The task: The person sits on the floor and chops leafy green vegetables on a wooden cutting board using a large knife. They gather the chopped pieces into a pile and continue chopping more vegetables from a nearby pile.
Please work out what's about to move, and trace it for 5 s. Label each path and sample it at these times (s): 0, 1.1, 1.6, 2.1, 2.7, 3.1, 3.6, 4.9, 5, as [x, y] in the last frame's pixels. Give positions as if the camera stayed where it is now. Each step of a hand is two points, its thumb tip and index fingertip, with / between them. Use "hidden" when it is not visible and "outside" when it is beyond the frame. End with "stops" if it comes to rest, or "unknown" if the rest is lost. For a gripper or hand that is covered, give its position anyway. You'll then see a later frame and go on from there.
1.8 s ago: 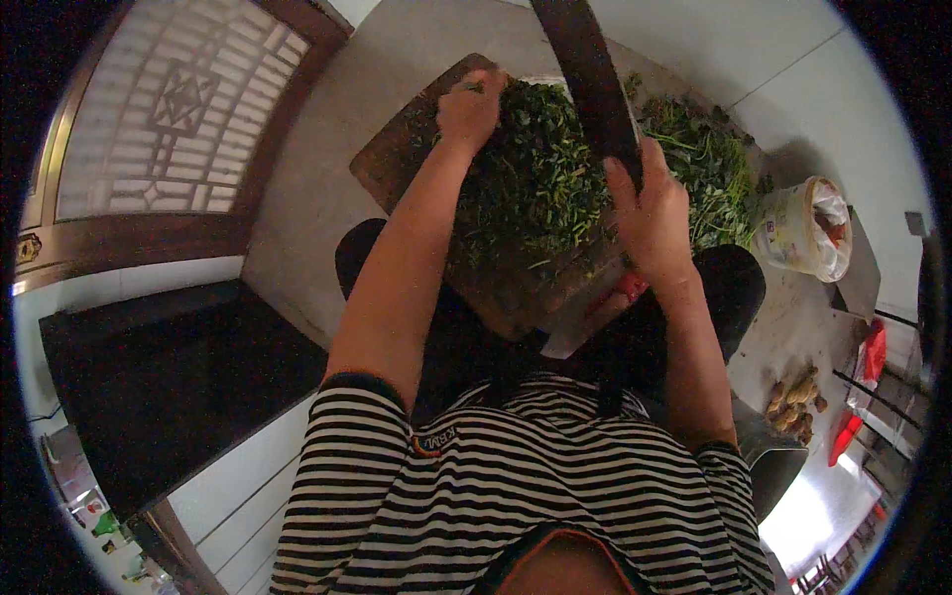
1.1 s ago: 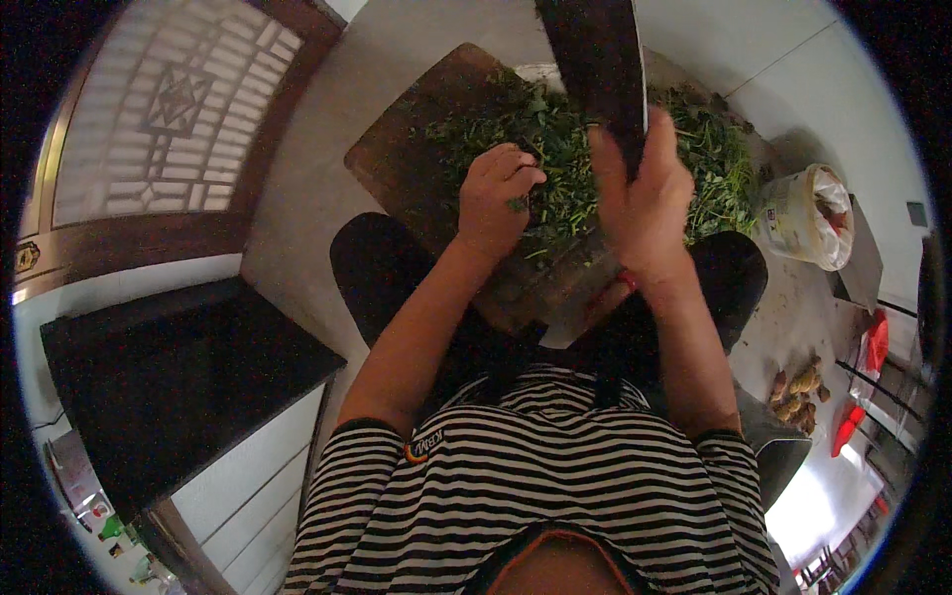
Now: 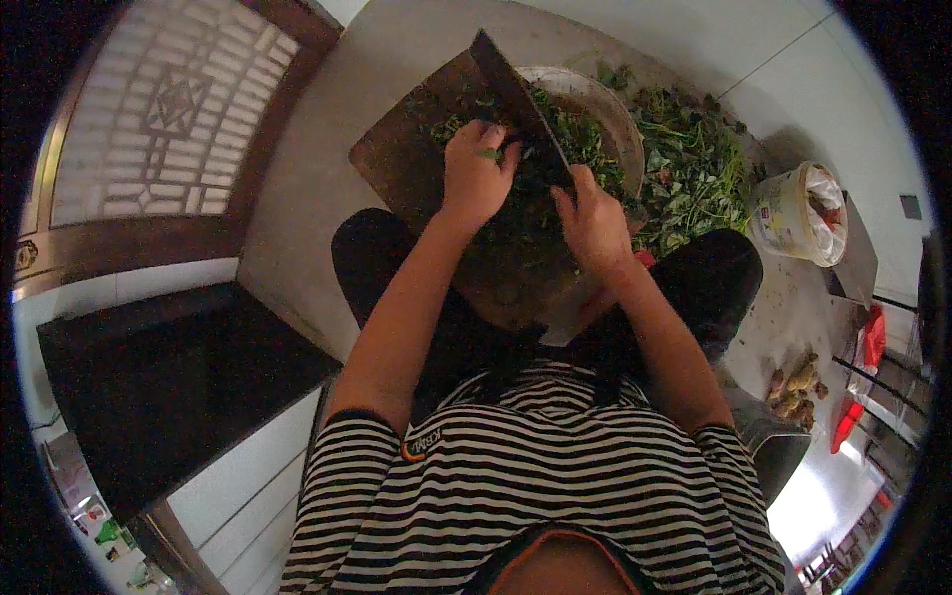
large cleaver knife: [525, 109] [489, 121] [498, 105] [559, 105] [535, 98] [519, 95] [495, 112] [518, 85] [558, 78]
pile of chopped greens: [528, 171] [522, 162] [513, 161] [513, 154] [526, 159] [529, 153] [527, 156] [517, 167] [532, 166]
left hand: [511, 145]/[503, 129] [506, 181]/[499, 170] [483, 189]/[455, 164] [556, 220]/[554, 178] [517, 124]/[485, 88] [519, 148]/[493, 117] [495, 179]/[493, 159] [468, 134]/[451, 130] [500, 143]/[492, 133]
right hand: [554, 190]/[570, 176] [535, 198]/[552, 185] [547, 192]/[566, 182] [582, 187]/[599, 177] [566, 173]/[583, 161] [556, 170]/[572, 161] [543, 191]/[557, 174] [558, 169]/[577, 158] [572, 153]/[593, 141]

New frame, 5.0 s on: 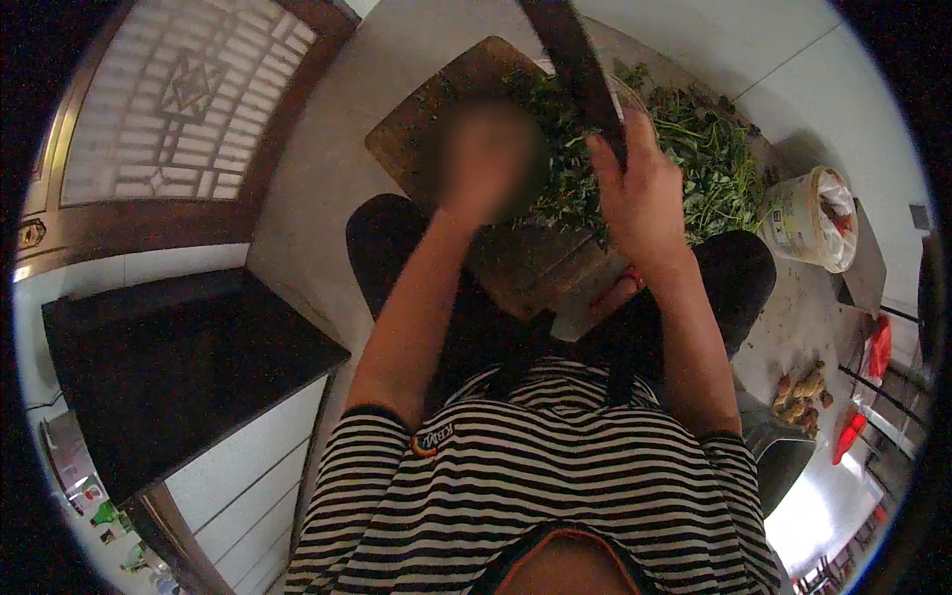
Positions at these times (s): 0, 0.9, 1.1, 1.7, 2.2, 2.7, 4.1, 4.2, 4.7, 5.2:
large cleaver knife: [580, 67] [595, 66] [566, 84] [544, 97] [592, 74] [545, 87] [530, 69] [509, 114] [532, 239] [534, 192]
wooden cutting board: [497, 181] [497, 181] [497, 181] [497, 181] [497, 181] [497, 181] [497, 181] [497, 181] [506, 178] [470, 188]
pile of chopped greens: [550, 156] [558, 154] [562, 156] [547, 147] [562, 151] [546, 155] [573, 150] [573, 150] [563, 160] [532, 138]
left hand: [519, 132]/[511, 122] [530, 178]/[511, 125] [542, 149]/[540, 117] [558, 234]/[574, 211] [542, 169]/[549, 151] [502, 225]/[492, 189] [483, 171]/[482, 159] [469, 179]/[463, 163] [442, 208]/[464, 215] [398, 212]/[408, 237]
right hand: [593, 140]/[614, 130] [595, 147]/[618, 127] [593, 156]/[610, 142] [578, 178]/[595, 169] [606, 155]/[624, 127] [568, 189]/[588, 162] [561, 179]/[584, 167] [551, 185]/[570, 175] [606, 290]/[617, 273] [614, 239]/[618, 223]

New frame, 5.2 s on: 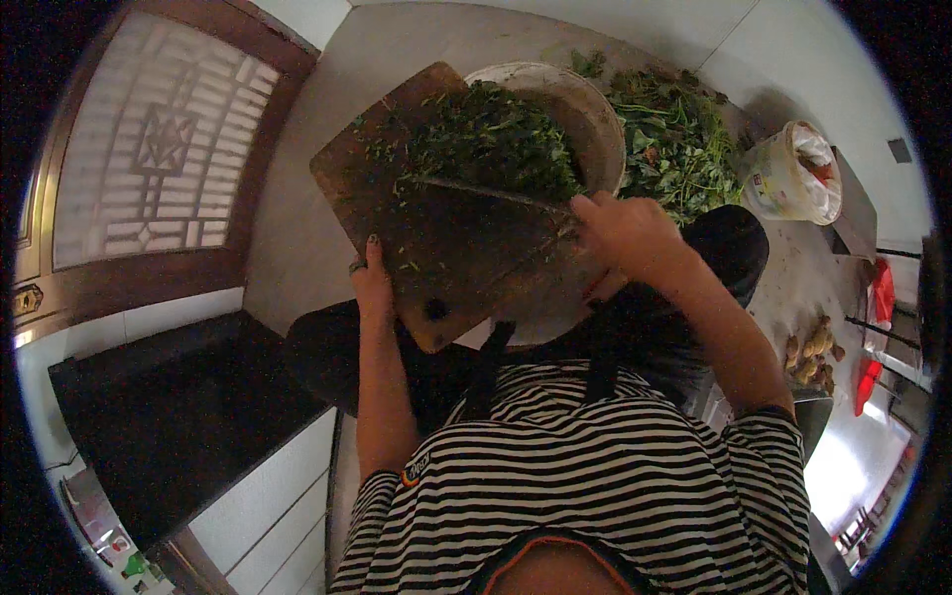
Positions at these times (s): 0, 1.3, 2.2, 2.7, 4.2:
large cleaver knife: [498, 196] hidden [483, 163] [500, 145] [500, 145]
wooden cutting board: [443, 202] [437, 199] [444, 197] [491, 174] [541, 142]
pile of chopped greens: [494, 143] [550, 152] [550, 152] [550, 152] hidden
left hand: [377, 237]/[391, 260] [325, 268]/[371, 236] [372, 233]/[391, 222] [432, 192]/[395, 170] [554, 153]/[533, 113]
right hand: [588, 229]/[589, 212] [495, 300]/[487, 266] [565, 234]/[559, 198] [643, 182]/[653, 141] [694, 151]/[721, 155]

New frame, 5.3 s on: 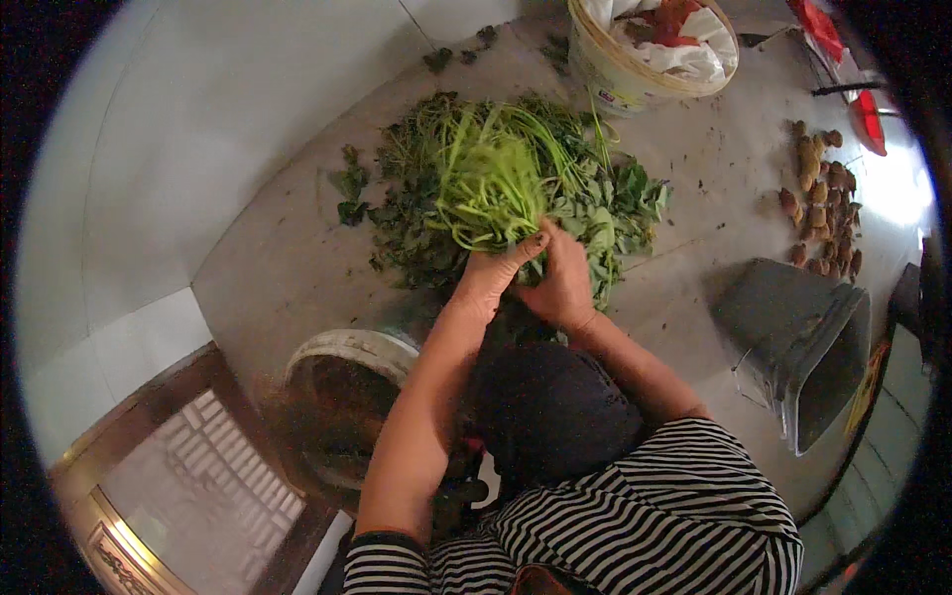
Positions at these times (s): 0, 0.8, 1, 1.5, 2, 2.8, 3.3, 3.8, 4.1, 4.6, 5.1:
bunch of leafy green vines: [498, 193] [468, 225] [471, 224] [537, 229] [540, 228] [421, 269] [256, 469] outside outside outside outside
left hand: [538, 242]/[515, 218] [481, 243]/[455, 225] [483, 244]/[460, 222] [548, 267]/[525, 227] [555, 282]/[536, 224] [383, 293]/[406, 262] [194, 532]/[176, 518] outside outside outside outside
right hand: [522, 282]/[541, 218] [508, 189]/[520, 191] [524, 202]/[533, 225] [580, 222]/[554, 225] [538, 259]/[540, 224] [507, 209]/[492, 187] [512, 218]/[509, 205] [387, 370]/[328, 289] outside/[306, 572] outside outside

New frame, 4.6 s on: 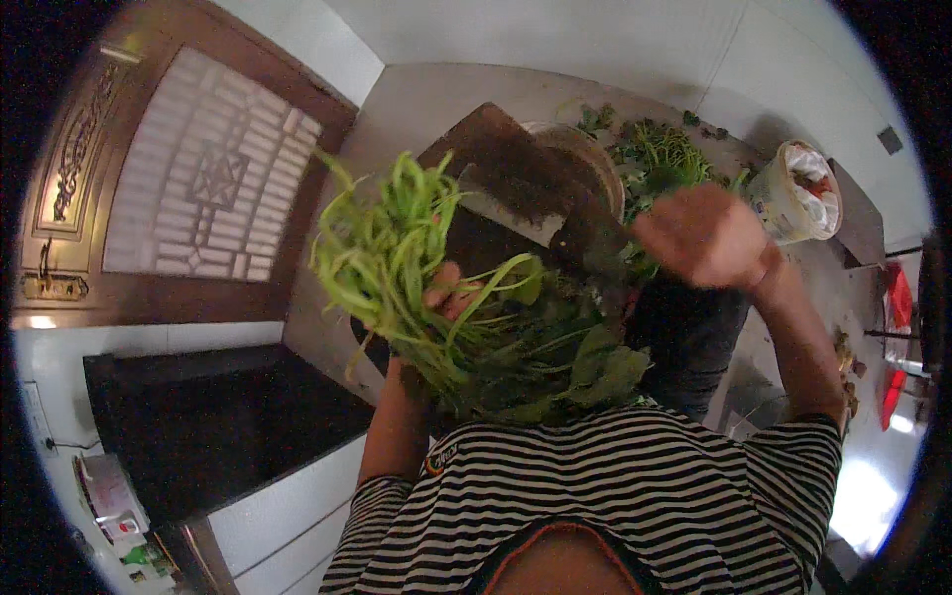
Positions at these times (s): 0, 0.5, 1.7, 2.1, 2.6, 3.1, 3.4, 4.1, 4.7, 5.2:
bunch of leafy green vines: [461, 312] [468, 297] [511, 288] [529, 289] [508, 291] [503, 290] [508, 287] [507, 288] [508, 287] [519, 280]
left hand: [390, 292]/[436, 243] [412, 296]/[477, 244] [440, 310]/[526, 263] [467, 305]/[550, 263] [443, 308]/[528, 269] [437, 307]/[507, 263] [445, 300]/[510, 264] [447, 303]/[508, 258] [450, 303]/[519, 267] [460, 306]/[539, 269]
right hand: [662, 244]/[649, 228] [502, 335]/[492, 339] [584, 228]/[596, 222] [645, 158]/[651, 158] [600, 234]/[573, 190] [597, 263]/[587, 259] [634, 275]/[628, 264] [676, 272]/[657, 242] [644, 275]/[636, 270] [649, 311]/[659, 305]

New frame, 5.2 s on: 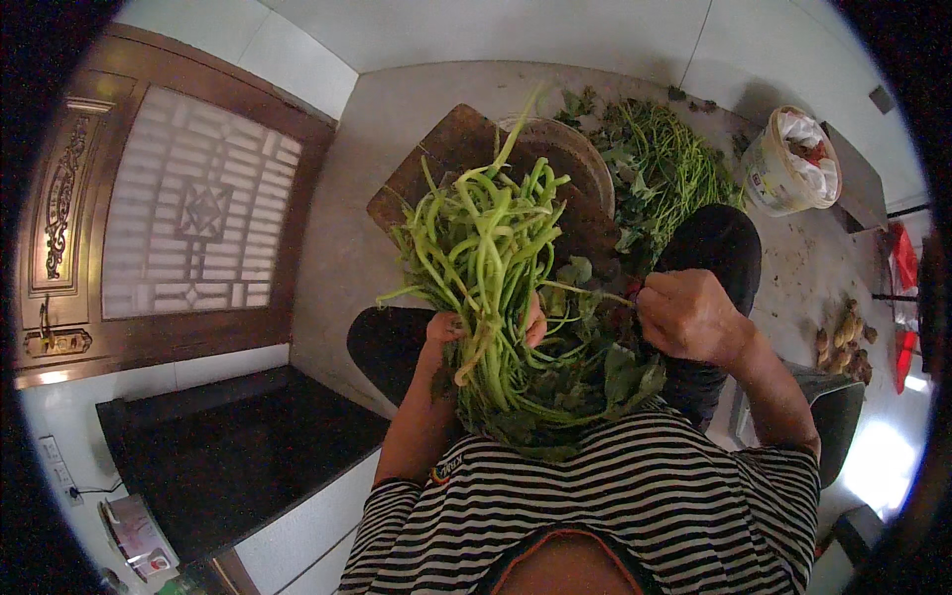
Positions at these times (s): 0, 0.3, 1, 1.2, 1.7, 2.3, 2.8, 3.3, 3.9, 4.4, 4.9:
bunch of leafy green vines: [503, 305] [521, 297] [545, 310] [564, 316] [583, 320] [562, 324] [606, 332] [621, 373] [601, 360] [576, 347] [580, 341]
left hand: [443, 339]/[523, 290] [495, 339]/[525, 298] [528, 353]/[540, 301] [529, 345]/[546, 297] [544, 365]/[559, 309] [517, 364]/[535, 322] [563, 383]/[583, 318] [565, 442]/[609, 361] [545, 426]/[577, 366] [555, 374]/[561, 312] [560, 375]/[573, 321]
right hand: [647, 317]/[657, 309] [723, 190]/[722, 215] [663, 237]/[638, 188] [675, 252]/[667, 225] [721, 170]/[707, 191] [702, 254]/[702, 230] [715, 251]/[724, 260] [855, 206]/[840, 190] [720, 306]/[733, 293] [696, 328]/[679, 303] [681, 304]/[687, 283]

